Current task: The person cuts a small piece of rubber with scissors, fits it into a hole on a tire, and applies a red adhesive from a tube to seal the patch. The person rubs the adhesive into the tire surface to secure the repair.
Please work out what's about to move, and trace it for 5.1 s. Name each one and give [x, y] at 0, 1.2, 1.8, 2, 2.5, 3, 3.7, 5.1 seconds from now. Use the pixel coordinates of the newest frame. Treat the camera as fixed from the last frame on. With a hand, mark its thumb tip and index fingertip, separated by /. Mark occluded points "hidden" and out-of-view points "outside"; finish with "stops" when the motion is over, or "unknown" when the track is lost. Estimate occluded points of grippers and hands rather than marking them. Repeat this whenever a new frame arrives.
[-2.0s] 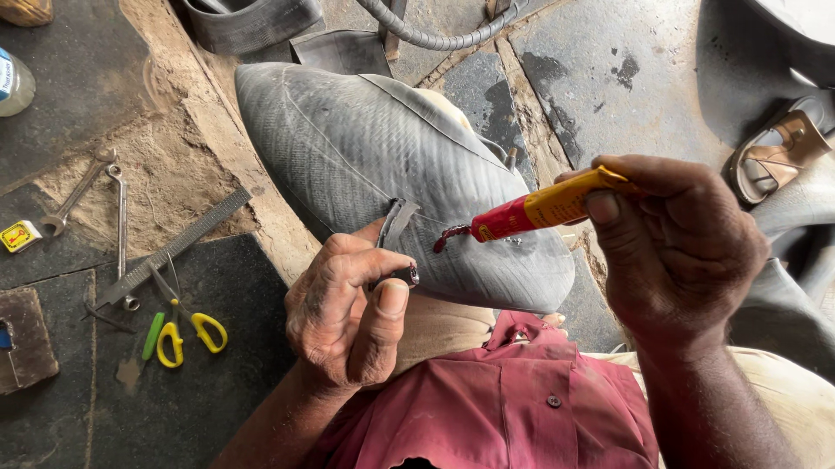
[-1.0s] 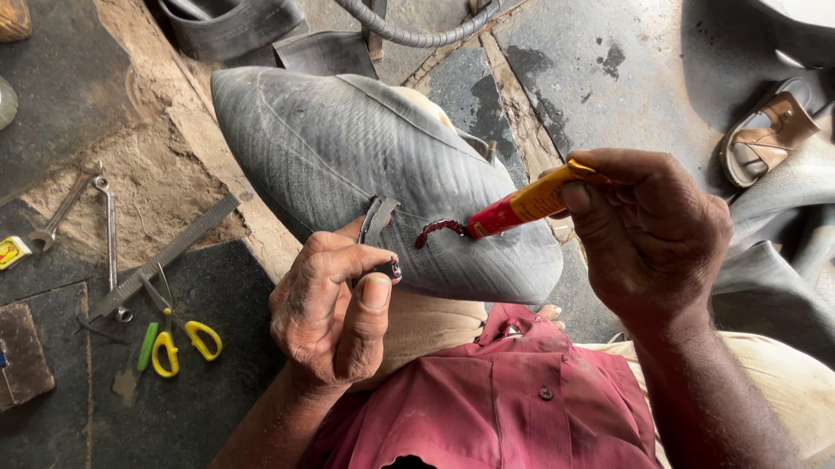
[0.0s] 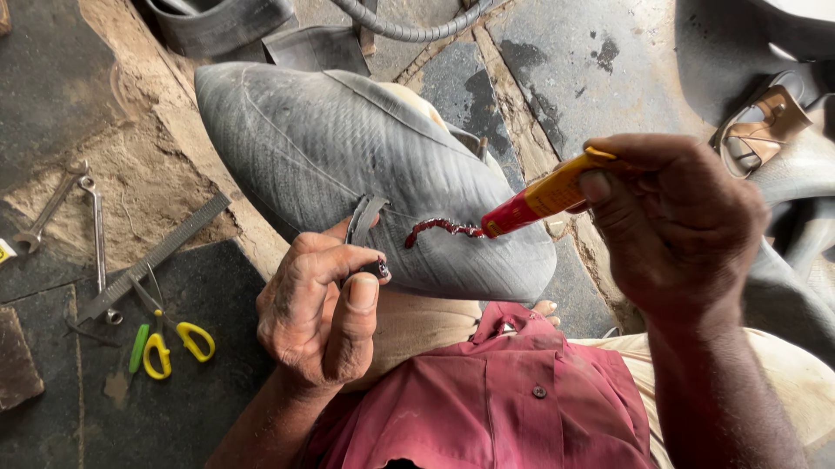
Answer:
red and yellow adhesive tube: [541, 198] [544, 192] [525, 186] [526, 178] [490, 203] [488, 201] [490, 203] [78, 383]
small black tube cap: [380, 270] [382, 264] [386, 262] [384, 263] [401, 260] [403, 253] [400, 256] hidden
gray folded tire inner tube: [369, 180] [369, 180] [369, 180] [369, 180] [369, 180] [369, 180] [369, 180] [370, 200]
left hand: [364, 272]/[365, 253] [369, 268]/[370, 249] [372, 264]/[370, 248] [372, 265]/[372, 248] [395, 274]/[387, 252] [407, 273]/[389, 242] [414, 273]/[387, 246] [432, 294]/[420, 313]
right hand: [586, 176]/[594, 153] [590, 169]/[601, 151] [568, 165]/[582, 144] [574, 164]/[584, 142] [561, 179]/[533, 171] [559, 186]/[533, 179] [563, 192]/[538, 179] [476, 349]/[482, 250]

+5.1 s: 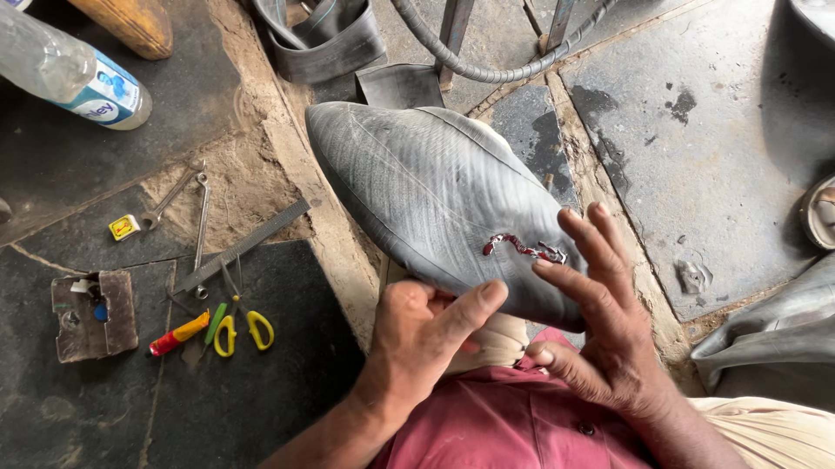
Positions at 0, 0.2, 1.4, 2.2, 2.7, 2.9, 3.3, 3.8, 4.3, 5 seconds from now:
gray folded tire inner tube: [441, 208] [436, 209] [425, 208] [428, 208] [427, 207] [427, 205] [422, 202] [428, 206] [433, 204] [435, 209]
left hand: [492, 295]/[476, 315] [496, 284]/[491, 284] [477, 308]/[475, 300] [463, 300]/[465, 302] [461, 299]/[456, 312] [456, 298]/[454, 310] [453, 297]/[451, 311] [455, 294]/[454, 304] [454, 296]/[455, 310] [460, 299]/[451, 317]
right hand: [529, 350]/[544, 260] [518, 362]/[529, 264] [483, 346]/[478, 248] [504, 328]/[514, 248] [510, 332]/[514, 253] [521, 342]/[528, 254] [540, 355]/[531, 267] [510, 327]/[508, 246] [489, 351]/[475, 260] [491, 340]/[481, 255]

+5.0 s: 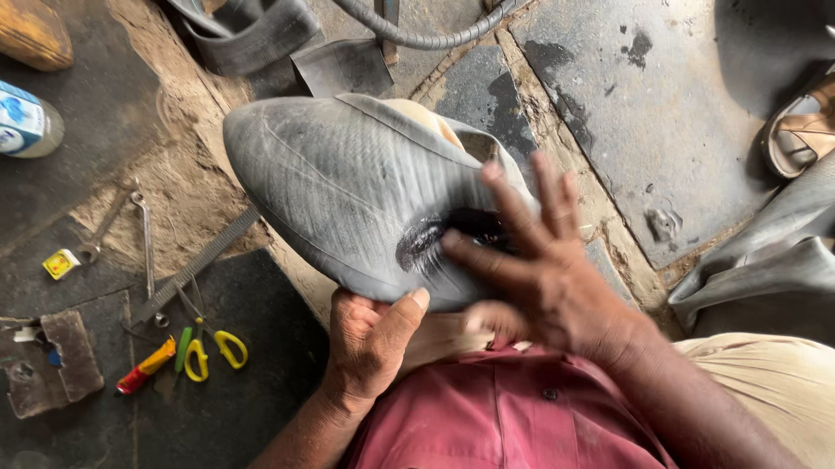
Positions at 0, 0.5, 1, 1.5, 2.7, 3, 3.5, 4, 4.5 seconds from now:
small black rubber strip: hidden hidden hidden hidden hidden hidden [469, 345] [522, 300] [582, 260]
gray folded tire inner tube: [380, 203] [380, 201] [378, 196] [381, 190] [381, 208] [410, 195] stops
left hand: [420, 296]/[414, 316] [416, 294]/[415, 314] [416, 293]/[406, 320] [417, 295]/[413, 312] [418, 296]/[421, 310] [402, 375]/[406, 350] [430, 423]/[456, 409] [496, 338]/[505, 277] [506, 306]/[501, 295]
right hand: [456, 334]/[436, 245] [463, 324]/[446, 232] [501, 320]/[496, 232] [497, 328]/[489, 244] [456, 316]/[453, 235] [562, 324]/[540, 287] [511, 339]/[456, 299] [570, 297]/[558, 271] [664, 246]/[653, 203]

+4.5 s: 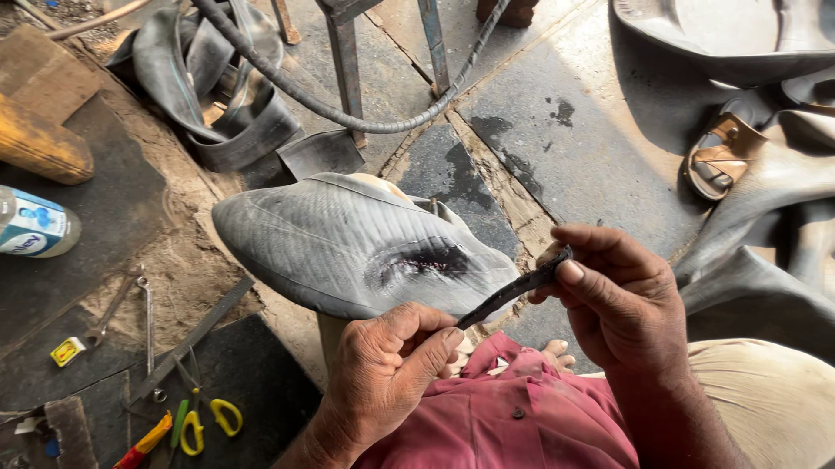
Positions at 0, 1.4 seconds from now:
small black rubber strip: [513, 289] [538, 293]
left hand: [456, 337]/[453, 329] [495, 343]/[496, 355]
right hand: [574, 270]/[561, 236] [589, 261]/[572, 246]

